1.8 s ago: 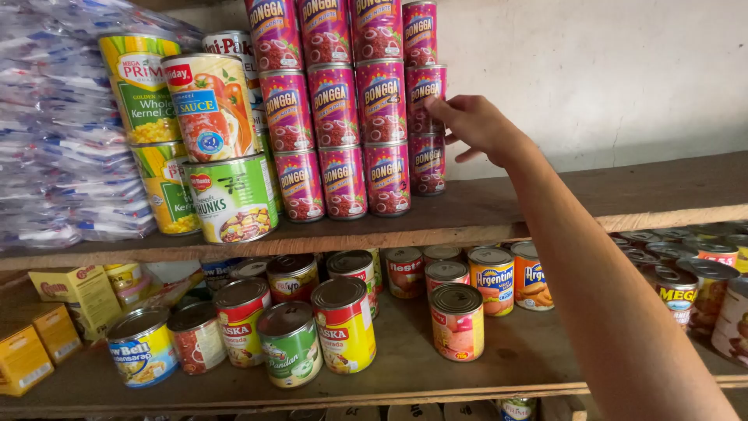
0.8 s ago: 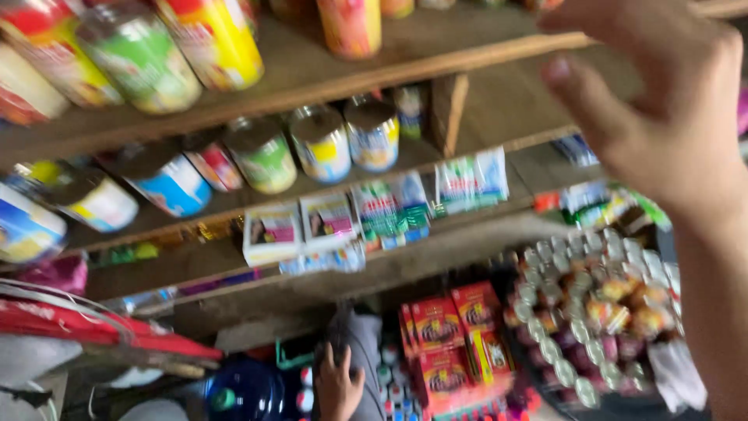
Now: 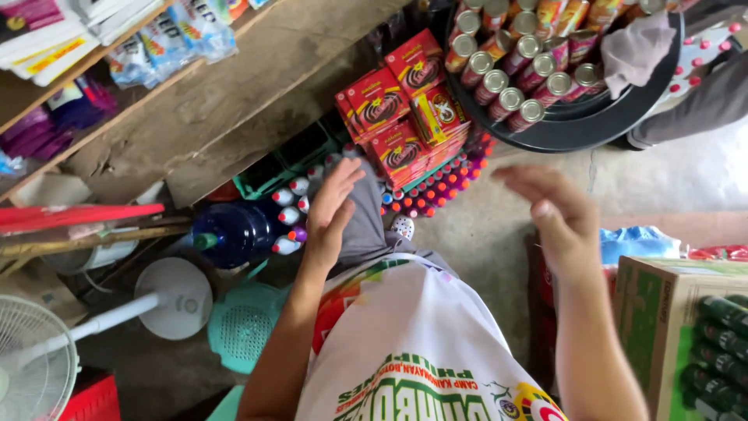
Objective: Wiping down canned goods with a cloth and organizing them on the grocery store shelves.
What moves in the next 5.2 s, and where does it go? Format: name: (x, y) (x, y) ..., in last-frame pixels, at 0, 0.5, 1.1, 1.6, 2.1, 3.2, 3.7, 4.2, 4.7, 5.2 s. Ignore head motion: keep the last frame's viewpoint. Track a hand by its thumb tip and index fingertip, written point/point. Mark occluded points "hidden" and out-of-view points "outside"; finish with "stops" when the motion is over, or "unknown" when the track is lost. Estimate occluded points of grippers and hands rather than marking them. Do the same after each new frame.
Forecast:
pale gray cloth: (637, 50) (637, 50) (637, 50) (637, 50) (637, 50) (674, 43) (738, 91) outside outside (714, 32)
pink Bongga can: (581, 82) (581, 82) (581, 82) (581, 82) (581, 82) (581, 82) (584, 80) (609, 70) (620, 75) (634, 62)
left hand: (350, 204)/(346, 162) (409, 307)/(408, 238) (520, 395)/(490, 338) outside outside (646, 98)/(641, 87) (629, 53)/(626, 37) (664, 36)/(656, 20) (682, 6)/(672, 3) outside
right hand: (537, 209)/(514, 179) (520, 254)/(505, 230) outside unknown

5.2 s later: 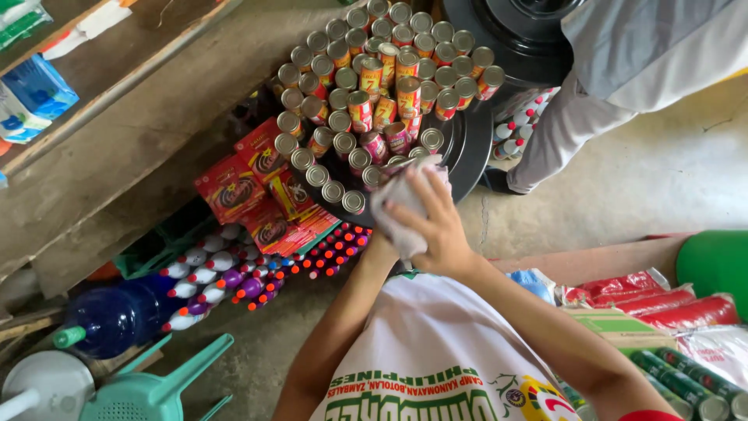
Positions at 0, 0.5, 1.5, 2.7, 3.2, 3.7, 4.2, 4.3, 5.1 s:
pale gray cloth: (403, 208) (399, 220) (442, 186) (447, 167) (451, 175) (430, 208) (438, 185) (445, 173) (397, 219)
pink Bongga can: (394, 193) (393, 182) (413, 186) (410, 181) (415, 183) (423, 184) (414, 195) (412, 187) (386, 179)
left hand: (425, 213)/(409, 169) (379, 190)/(418, 184) (400, 172)/(422, 165) (394, 169)/(424, 161) (391, 170)/(424, 163) (418, 195)/(416, 152) (430, 215)/(418, 169) (429, 204)/(425, 170) (356, 169)/(404, 174)
right hand: (407, 240)/(391, 206) (398, 246)/(387, 221) (423, 210)/(435, 168) (425, 182)/(437, 136) (434, 192)/(448, 145) (440, 233)/(418, 195) (426, 209)/(422, 164) (429, 188)/(438, 131) (396, 250)/(385, 221)

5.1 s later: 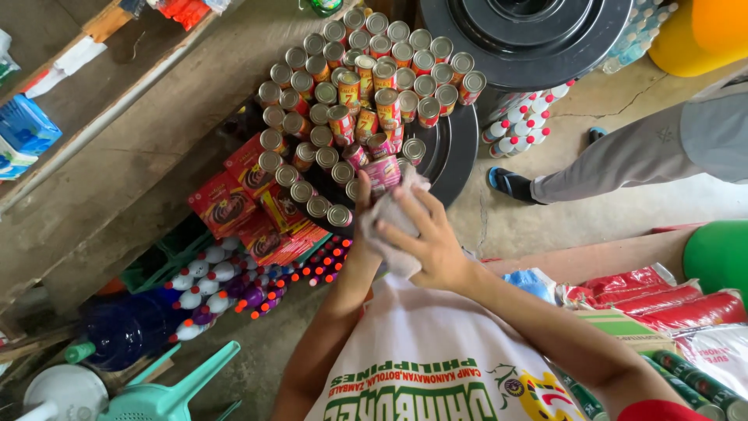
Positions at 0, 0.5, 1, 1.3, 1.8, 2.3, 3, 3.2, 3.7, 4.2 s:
pale gray cloth: (395, 222) (407, 220) (422, 193) (410, 208) (423, 198) (414, 196) (460, 192) (544, 148) (416, 198) (421, 188)
pink Bongga can: (385, 181) (393, 175) (387, 179) (394, 173) (398, 171) (401, 179) (414, 203) (413, 202) (398, 195) (390, 195)
left hand: (351, 174)/(400, 179) (363, 171)/(414, 166) (366, 166)/(396, 160) (368, 164)/(402, 168) (376, 164)/(403, 161) (398, 186)/(402, 175) (411, 193)/(420, 181) (407, 194)/(418, 185) (397, 185)/(406, 165) (367, 180)/(401, 171)
right hand: (393, 255)/(381, 226) (401, 251)/(395, 219) (410, 208)/(412, 171) (412, 236)/(397, 198) (422, 220)/(408, 185) (405, 229)/(398, 197) (479, 178)/(463, 171) (682, 128)/(620, 89) (406, 222)/(420, 176) (403, 218)/(401, 179)

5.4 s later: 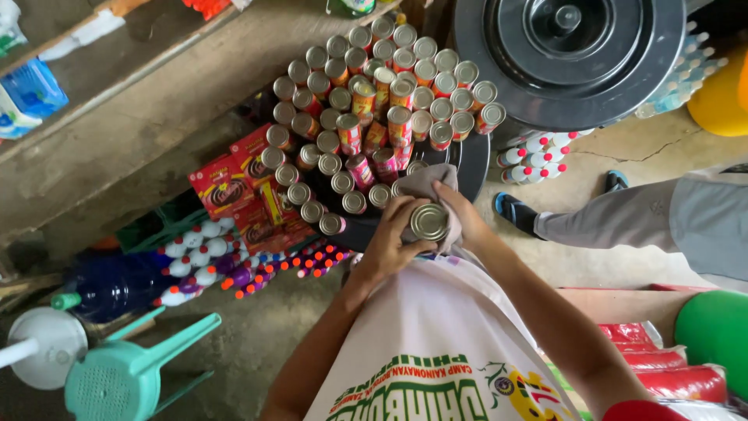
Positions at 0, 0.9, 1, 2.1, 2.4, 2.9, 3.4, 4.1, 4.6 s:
pale gray cloth: (430, 187) (442, 198) (440, 198) (436, 182) (436, 182) (436, 182) (436, 182) hidden hidden
pink Bongga can: (428, 223) (408, 243) (404, 246) (377, 318) (378, 319) (383, 308) (231, 293) outside outside
left hand: (435, 249)/(425, 203) (423, 261)/(396, 227) (421, 264)/(391, 228) (361, 327)/(371, 277) (340, 300)/(344, 271) (304, 302)/(298, 302) (292, 304)/(292, 299) (286, 323)/(291, 325) (209, 305)/(213, 303)
right hand: (438, 184)/(419, 190) (427, 203)/(442, 175) (433, 203)/(448, 176) (375, 353)/(381, 303) (365, 359)/(373, 301) (376, 342)/(380, 287) (242, 321)/(233, 275) outside outside

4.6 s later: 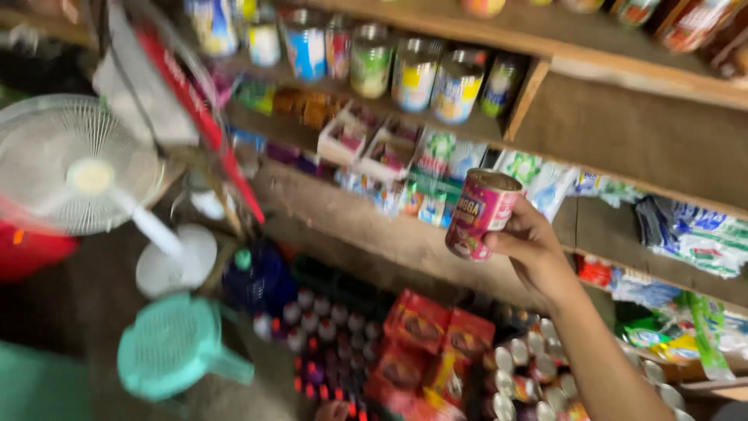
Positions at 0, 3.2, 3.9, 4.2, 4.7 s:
pink Bongga can: (483, 214) hidden outside outside outside
left hand: (350, 413)/(348, 411) (452, 4)/outside (445, 32)/(425, 7) (445, 36)/(426, 11) (449, 31)/(429, 7)

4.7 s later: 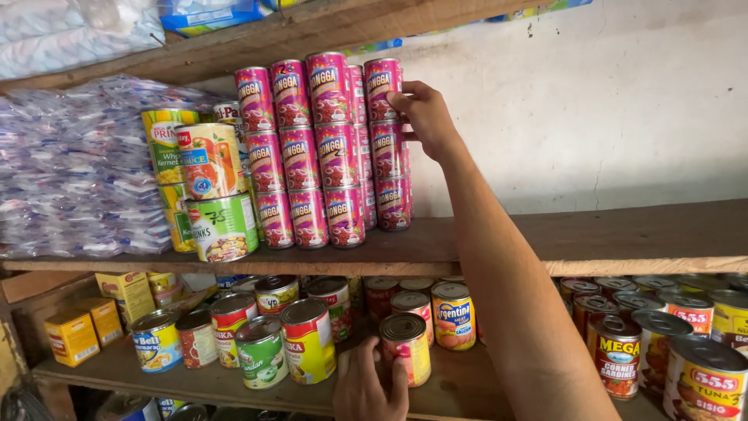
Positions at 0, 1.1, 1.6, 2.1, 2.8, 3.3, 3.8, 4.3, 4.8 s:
left hand: (401, 359)/(374, 336) (399, 357)/(375, 337) (394, 359)/(374, 341) (398, 359)/(378, 341) (398, 355)/(377, 336) (407, 344)/(379, 323) (471, 397)/(460, 372) outside outside
right hand: (389, 92)/(390, 89) (383, 180)/(413, 185) (379, 199)/(403, 190) (386, 150)/(413, 118) (387, 150)/(420, 120) (413, 203)/(436, 159) outside unknown

